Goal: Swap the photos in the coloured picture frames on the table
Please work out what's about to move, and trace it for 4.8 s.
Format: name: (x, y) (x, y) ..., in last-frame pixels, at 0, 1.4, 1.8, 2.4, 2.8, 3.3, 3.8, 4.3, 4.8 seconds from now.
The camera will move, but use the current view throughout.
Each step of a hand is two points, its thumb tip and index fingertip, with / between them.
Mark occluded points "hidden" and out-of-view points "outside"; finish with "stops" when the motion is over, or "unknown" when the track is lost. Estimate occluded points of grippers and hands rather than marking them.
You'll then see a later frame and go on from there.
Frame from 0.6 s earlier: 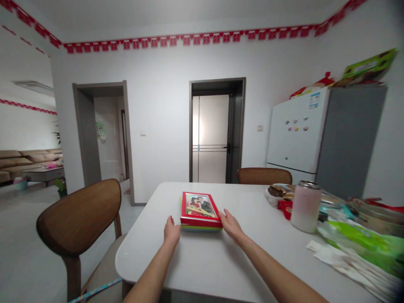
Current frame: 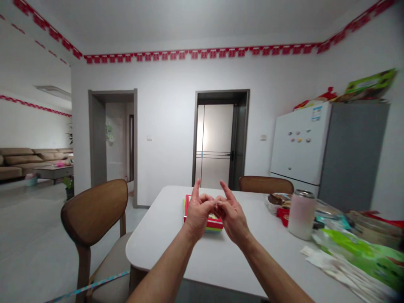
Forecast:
red picture frame: (211, 216) (222, 246) (212, 268) (213, 268) (211, 266) (208, 265) (208, 265) (207, 268) (213, 270)
brown backing board with stand: hidden (218, 246) (213, 267) (214, 267) (211, 266) (209, 264) (207, 264) (204, 268) (211, 268)
left hand: (216, 197)/(203, 181) (229, 279)/(226, 253) outside/(239, 290) outside/(209, 287) outside/(207, 278) outside/(206, 290) outside/(205, 288) outside/(207, 282) outside/(210, 279)
right hand: (219, 198)/(220, 182) (242, 239)/(236, 226) (234, 267)/(226, 250) (233, 267)/(225, 260) (227, 257)/(226, 258) (218, 291)/(209, 286) (199, 260)/(196, 259) (201, 245)/(200, 247) (210, 248)/(210, 243)

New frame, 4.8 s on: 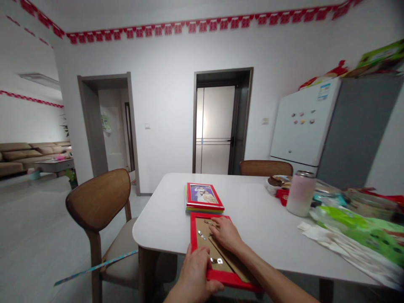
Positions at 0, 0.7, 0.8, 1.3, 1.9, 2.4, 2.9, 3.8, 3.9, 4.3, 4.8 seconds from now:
red picture frame: (216, 247) (224, 256) (224, 256) (220, 242) (228, 244) (228, 245) (228, 246) (232, 248) stops
brown backing board with stand: (214, 246) (201, 229) (193, 230) (174, 235) (171, 236) stops
wedding photo of couple, red dress: hidden hidden hidden (218, 241) (217, 230) (194, 238) (196, 239) (208, 222) (214, 227) (228, 241) (225, 238)
left hand: (223, 293)/(213, 255) (190, 231)/(186, 221) (179, 229)/(176, 221) (159, 235)/(158, 225) (238, 255)/(243, 232) (179, 245)/(174, 230) (190, 261)/(191, 239) (199, 227)/(200, 220) (202, 230)/(200, 220) (217, 265)/(213, 243) (219, 271)/(215, 248)
right hand: (212, 228)/(212, 223) (209, 231)/(205, 223) (213, 228)/(209, 220) (240, 238)/(237, 230) (236, 229)/(237, 215) (244, 235)/(241, 229) (243, 237)/(241, 234) (220, 228)/(213, 223) (229, 228)/(221, 218) (240, 234)/(228, 225) (236, 228)/(228, 223)

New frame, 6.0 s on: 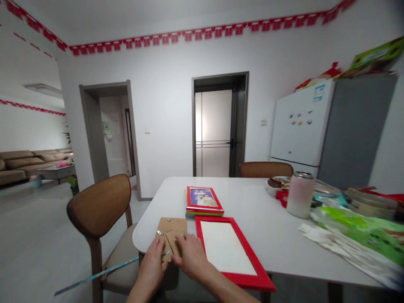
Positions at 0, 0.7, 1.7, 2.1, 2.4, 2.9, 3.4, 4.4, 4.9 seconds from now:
brown backing board with stand: (171, 237) (223, 244) (226, 247) (226, 248) (223, 247) (224, 247) (221, 251) (220, 253) (223, 254)
left hand: (162, 263)/(163, 240) (225, 272)/(222, 254) (232, 292)/(220, 262) (231, 289)/(219, 261) (230, 290)/(219, 261) (230, 287)/(219, 260) (227, 298)/(218, 268) outside/(217, 269) outside/(227, 268)
right hand: (175, 255)/(176, 238) (242, 259)/(233, 247) (239, 239)/(235, 242) (244, 245)/(237, 247) (238, 259)/(228, 256) (236, 282)/(231, 283) (214, 243)/(208, 243) (212, 226)/(213, 230) (219, 219)/(218, 224)

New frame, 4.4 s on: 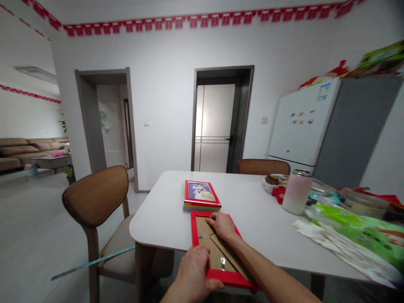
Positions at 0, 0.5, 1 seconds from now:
red picture frame: (218, 246) (221, 247) (242, 215)
left hand: (222, 292)/(212, 260) (230, 295)/(222, 259) (250, 238)/(244, 223)
right hand: (209, 218)/(210, 223) (217, 213)/(215, 217) (251, 234)/(238, 232)

